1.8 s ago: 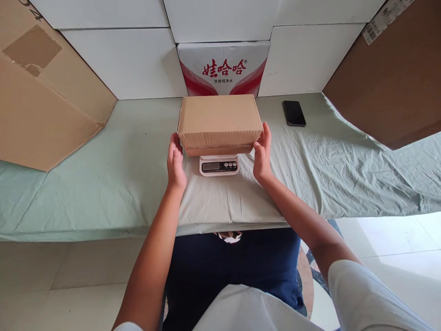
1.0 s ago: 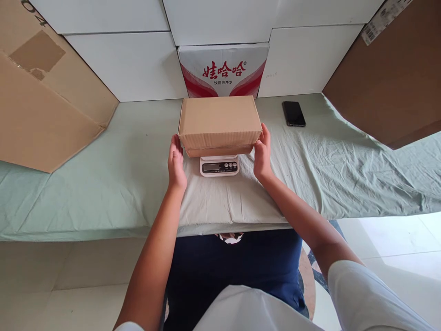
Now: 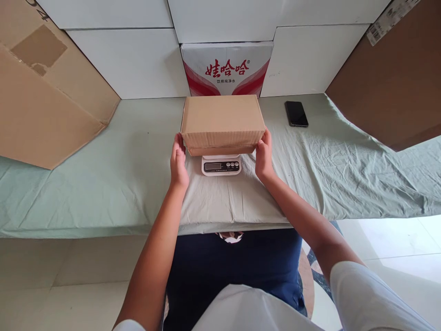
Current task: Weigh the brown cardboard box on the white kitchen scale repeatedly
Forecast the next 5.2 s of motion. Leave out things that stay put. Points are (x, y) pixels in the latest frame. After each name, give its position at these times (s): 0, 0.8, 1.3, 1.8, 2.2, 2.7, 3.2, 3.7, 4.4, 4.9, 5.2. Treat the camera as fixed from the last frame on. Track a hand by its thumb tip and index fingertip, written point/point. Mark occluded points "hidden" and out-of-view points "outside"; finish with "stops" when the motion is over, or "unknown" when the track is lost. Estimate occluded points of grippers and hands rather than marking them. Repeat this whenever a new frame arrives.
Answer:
brown cardboard box: (223, 124) (223, 124) (222, 124) (223, 123) (224, 124) (223, 124) (222, 125) (223, 124) (222, 125) (223, 91) (219, 104)
left hand: (177, 148)/(179, 131) (177, 149)/(183, 132) (177, 148)/(186, 132) (177, 148)/(187, 132) (178, 148)/(187, 133) (180, 148)/(191, 134) (180, 150)/(189, 133) (179, 151)/(187, 132) (181, 151)/(190, 134) (183, 118)/(193, 108) (188, 113)/(194, 110)
right hand: (259, 140)/(258, 125) (258, 141)/(256, 127) (256, 141)/(254, 129) (256, 141)/(253, 129) (255, 142)/(253, 130) (255, 141)/(252, 130) (256, 141)/(254, 129) (255, 142)/(254, 129) (254, 142)/(252, 131) (253, 107)/(252, 92) (243, 108)/(243, 95)

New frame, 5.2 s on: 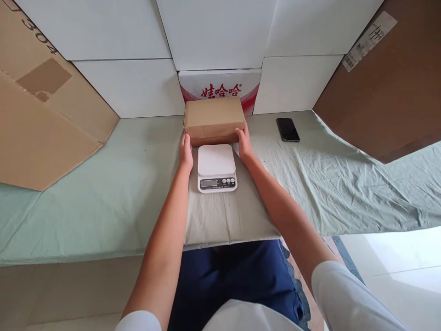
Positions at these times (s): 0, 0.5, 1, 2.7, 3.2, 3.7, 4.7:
brown cardboard box: (214, 121) (215, 124) (215, 123) (216, 111) (216, 129) (216, 140) (216, 142)
left hand: (184, 132)/(190, 128) (182, 130)/(190, 126) (127, 133)/(139, 129) (186, 129)/(194, 123) (178, 158)/(188, 140) (175, 167)/(186, 151) (173, 168)/(184, 152)
right hand: (237, 126)/(236, 114) (235, 129)/(236, 122) (284, 119)/(279, 113) (240, 123)/(239, 110) (243, 153)/(245, 132) (242, 162)/(245, 142) (239, 162)/(246, 142)

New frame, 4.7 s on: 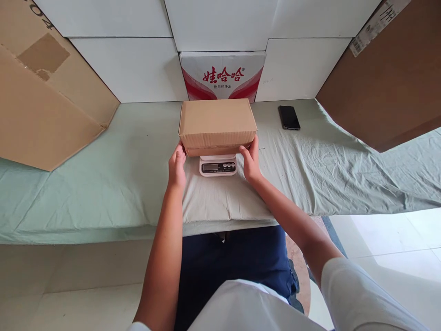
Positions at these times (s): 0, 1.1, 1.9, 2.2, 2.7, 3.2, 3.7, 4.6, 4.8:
brown cardboard box: (218, 127) (218, 126) (217, 126) (218, 126) (218, 126) (214, 100) (213, 107) stops
left hand: (177, 150)/(187, 136) (173, 145)/(179, 131) (176, 144)/(190, 135) (176, 144)/(189, 133) (176, 149)/(187, 134) (169, 124)/(185, 112) (178, 110)/(190, 110) (156, 114)/(178, 108) (167, 112)/(180, 109)
right hand: (240, 146)/(247, 127) (256, 139)/(258, 128) (250, 143)/(247, 126) (249, 144)/(248, 126) (248, 143)/(247, 127) (250, 116)/(248, 99) (235, 109)/(235, 101) (253, 112)/(258, 105) (249, 112)/(253, 106)

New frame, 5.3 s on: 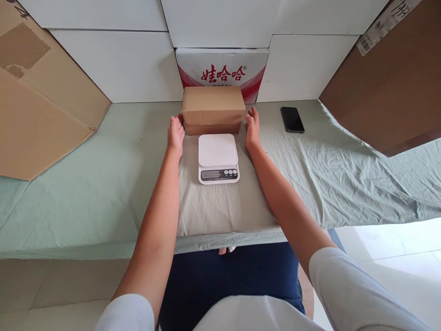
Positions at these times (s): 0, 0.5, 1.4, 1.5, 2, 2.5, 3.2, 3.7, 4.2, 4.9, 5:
brown cardboard box: (213, 110) (213, 110) (208, 97) (206, 99) (220, 132) stops
right hand: (248, 113)/(250, 106) (244, 114)/(245, 104) (235, 112)/(238, 93) (236, 119)/(240, 96) (249, 160)/(253, 132) (248, 158)/(252, 129) (247, 158)/(251, 130) (271, 146)/(276, 124) (270, 142)/(268, 129) (259, 144)/(254, 134) (259, 144)/(253, 134)

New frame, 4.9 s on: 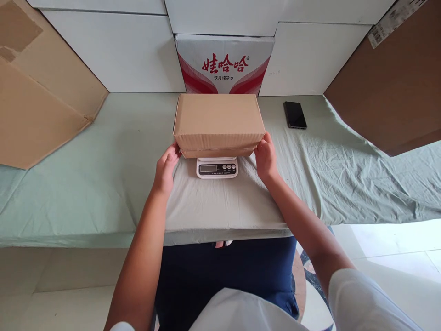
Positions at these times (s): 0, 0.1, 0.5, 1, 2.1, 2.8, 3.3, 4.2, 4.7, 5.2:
brown cardboard box: (219, 125) (219, 125) (219, 125) (218, 124) (211, 101) (213, 103) (213, 103) (214, 103) (214, 95) (217, 125)
left hand: (167, 154)/(181, 139) (169, 154)/(182, 140) (167, 154)/(174, 132) (182, 157)/(186, 133) (181, 111)/(184, 104) (181, 110)/(185, 103) unknown
right hand: (259, 139)/(254, 129) (259, 139)/(254, 129) (258, 146)/(257, 122) (251, 149)/(250, 126) (236, 107)/(236, 92) (235, 111)/(238, 98) (234, 112)/(236, 101) (234, 112)/(237, 99) (242, 110)/(246, 90) (247, 146)/(251, 121)

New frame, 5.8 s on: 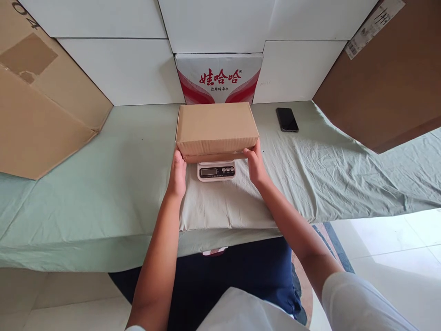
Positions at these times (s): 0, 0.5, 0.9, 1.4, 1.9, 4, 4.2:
left hand: (174, 155)/(188, 139) (175, 156)/(186, 138) (175, 156)/(185, 139) (162, 156)/(171, 137) (153, 150)/(158, 133) (174, 162)/(180, 139) (179, 164)/(186, 140)
right hand: (244, 150)/(246, 128) (243, 150)/(245, 129) (243, 150)/(245, 130) (268, 138)/(274, 119) (269, 136)/(270, 123) (252, 143)/(247, 128) (247, 148)/(244, 132)

